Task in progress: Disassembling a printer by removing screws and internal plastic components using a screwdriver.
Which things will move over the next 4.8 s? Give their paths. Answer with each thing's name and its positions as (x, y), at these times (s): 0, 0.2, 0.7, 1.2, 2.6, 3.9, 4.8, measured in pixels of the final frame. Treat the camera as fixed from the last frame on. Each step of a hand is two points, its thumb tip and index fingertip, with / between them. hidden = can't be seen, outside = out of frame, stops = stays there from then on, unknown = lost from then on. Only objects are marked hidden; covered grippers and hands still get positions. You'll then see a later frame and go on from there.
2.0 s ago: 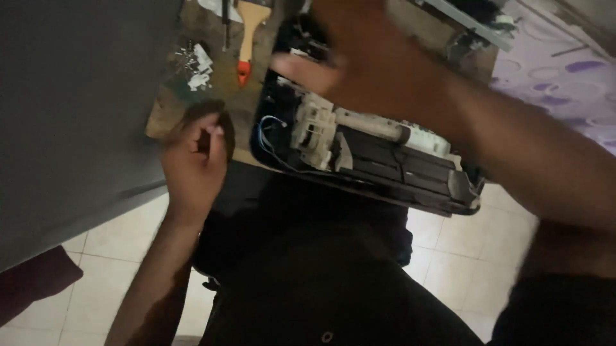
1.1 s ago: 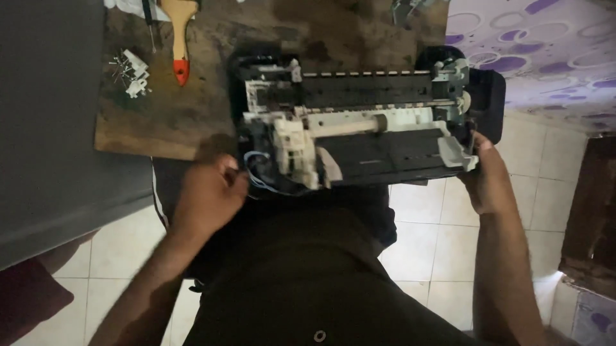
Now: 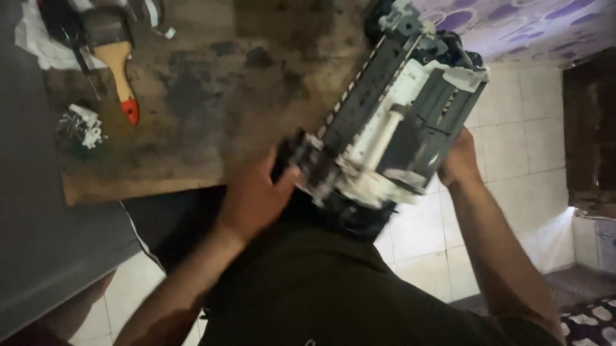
open printer chassis: (387, 125) (402, 128) (396, 125) (347, 132) (256, 100) (281, 99) (287, 88)
left hand: (298, 168)/(280, 137) (326, 209)/(314, 201) (336, 201)/(340, 190) (232, 158)/(216, 120) (159, 167)/(126, 125) (198, 77)/(177, 41) (192, 73)/(182, 36)
right hand: (406, 129)/(426, 94) (419, 121)/(432, 89) (426, 98)/(421, 74) (355, 83)/(349, 78) (352, 87)/(347, 45) (377, 94)/(389, 63) (374, 92)/(381, 81)

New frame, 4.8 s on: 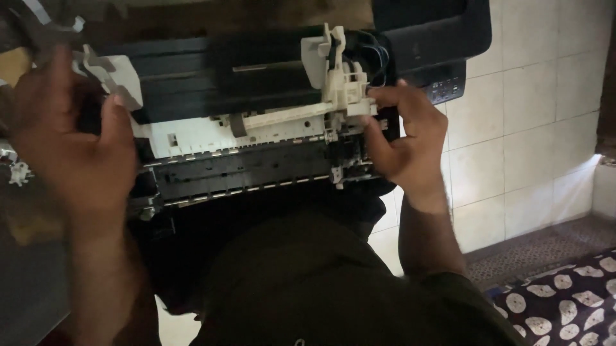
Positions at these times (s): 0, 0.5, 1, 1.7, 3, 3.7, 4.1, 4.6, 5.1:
open printer chassis: (241, 115) (253, 114) (246, 117) (247, 114) (239, 112) (244, 112) (247, 111) (245, 112) (252, 110)
left hand: (112, 95)/(78, 52) (92, 188)/(83, 154) (111, 202)/(114, 196) (95, 188)/(88, 166) (112, 117)/(101, 106) (98, 119)/(94, 115) (101, 120)/(98, 105) (90, 117)/(89, 107) (111, 109)/(105, 96)
right hand: (359, 113)/(370, 98) (388, 111)/(401, 76) (366, 119)/(370, 98) (364, 115)/(368, 95) (370, 113)/(370, 93) (376, 113)/(376, 96) (370, 112)/(371, 91) (377, 113)/(374, 92) (372, 116)/(372, 93)

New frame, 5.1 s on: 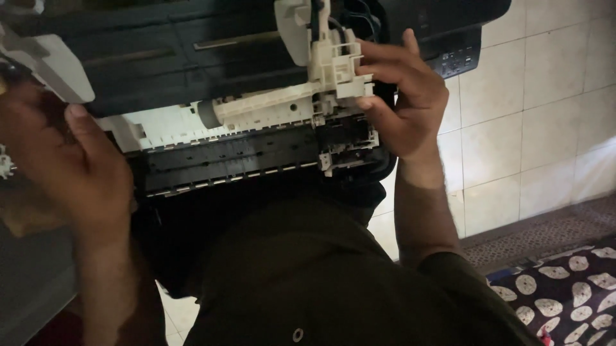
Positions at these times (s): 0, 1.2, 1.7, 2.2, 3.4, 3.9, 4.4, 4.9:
open printer chassis: (219, 99) (230, 104) (226, 102) (228, 104) (205, 119) stops
left hand: (65, 104)/(59, 89) (73, 99)/(59, 87) (66, 95)/(48, 81) (83, 87)/(54, 74) unknown
right hand: (358, 100)/(359, 72) (358, 93)/(355, 66) (347, 102)/(356, 69) (352, 98)/(353, 71) (385, 94)/(386, 28) (429, 94)/(419, 34) (419, 157)/(482, 78) (405, 213)/(439, 137)

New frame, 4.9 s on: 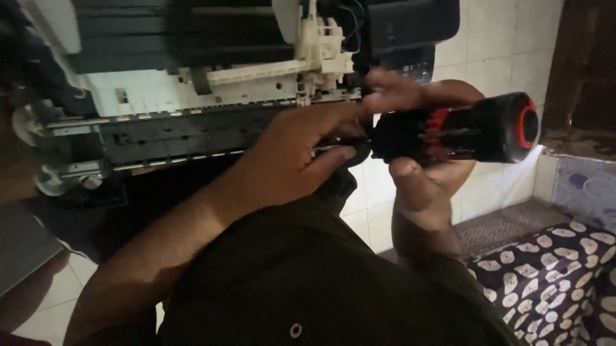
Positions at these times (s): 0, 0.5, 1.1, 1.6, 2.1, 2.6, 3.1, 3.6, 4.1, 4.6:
open printer chassis: (193, 85) (193, 85) (193, 85) (193, 85) (206, 99) (202, 100) (207, 110) (203, 112) stops
black and red screwdriver: (448, 133) (418, 144) (409, 142) (409, 157) (418, 170) (412, 161) (417, 159) (414, 144) (408, 121) (409, 136)
left hand: (357, 156)/(372, 109) (359, 147)/(368, 140) (356, 142)/(354, 143) (354, 145)/(348, 147) (307, 146)/(336, 115) (299, 125)/(326, 105) (289, 138)/(323, 112) (357, 146)/(365, 131) (364, 147)/(353, 134) (362, 143)/(355, 136)
right hand: (396, 164)/(426, 96) (380, 155)/(426, 113) (373, 150)/(415, 113) (378, 166)/(406, 131) (422, 207)/(395, 151) (411, 188)/(384, 143) (426, 193)/(386, 142) (429, 165)/(428, 133) (400, 196)/(446, 105) (404, 161)/(462, 80)

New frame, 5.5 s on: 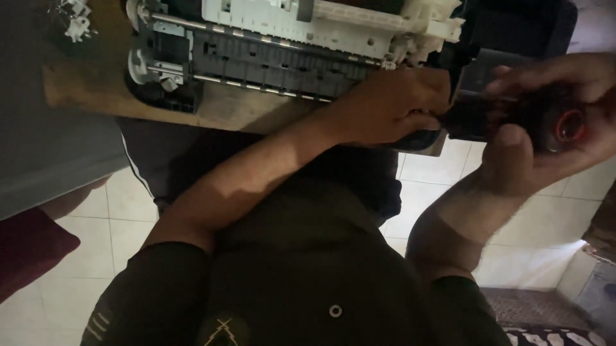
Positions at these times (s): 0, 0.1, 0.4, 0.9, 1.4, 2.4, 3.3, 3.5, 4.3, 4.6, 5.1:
black and red screwdriver: (515, 117) (516, 114) (516, 116) (513, 122) (514, 123) (504, 107) (523, 116) (539, 115) (578, 127) (549, 121) (569, 142)
left hand: (437, 128)/(427, 120) (440, 132)/(436, 119) (445, 128)/(439, 120) (441, 129)/(438, 123) (440, 129)/(437, 120) (436, 127)/(426, 104) (447, 128)/(442, 112) (448, 127)/(446, 112) (423, 102)/(456, 99) (421, 102)/(455, 99) (424, 107)/(457, 100)
right hand: (507, 131)/(530, 89) (494, 133)/(527, 84) (510, 128)/outside (483, 137)/outside (488, 140)/outside (455, 129)/(595, 59) (484, 117)/(562, 61) (531, 115)/(572, 69) (570, 144)/(602, 90) (540, 128)/(564, 74) (558, 157)/(606, 101)

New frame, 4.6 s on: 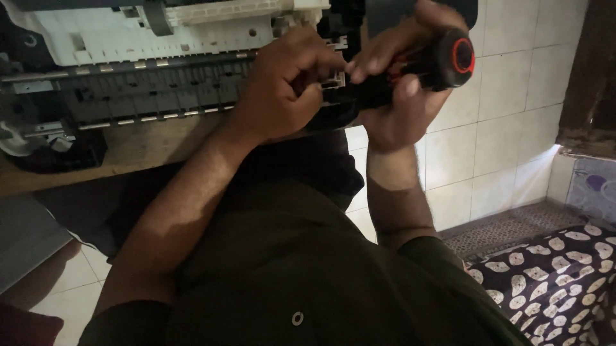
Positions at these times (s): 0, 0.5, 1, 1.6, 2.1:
black and red screwdriver: (419, 71) (441, 88) (486, 111) (448, 90) (440, 92)
left hand: (315, 83)/(342, 71) (322, 86)/(347, 70) (349, 94)/(350, 85) outside outside
right hand: (410, 82)/(417, 18) (438, 106)/(456, 36) (511, 133)/(549, 59) (506, 114)/(480, 75) (487, 97)/(463, 69)

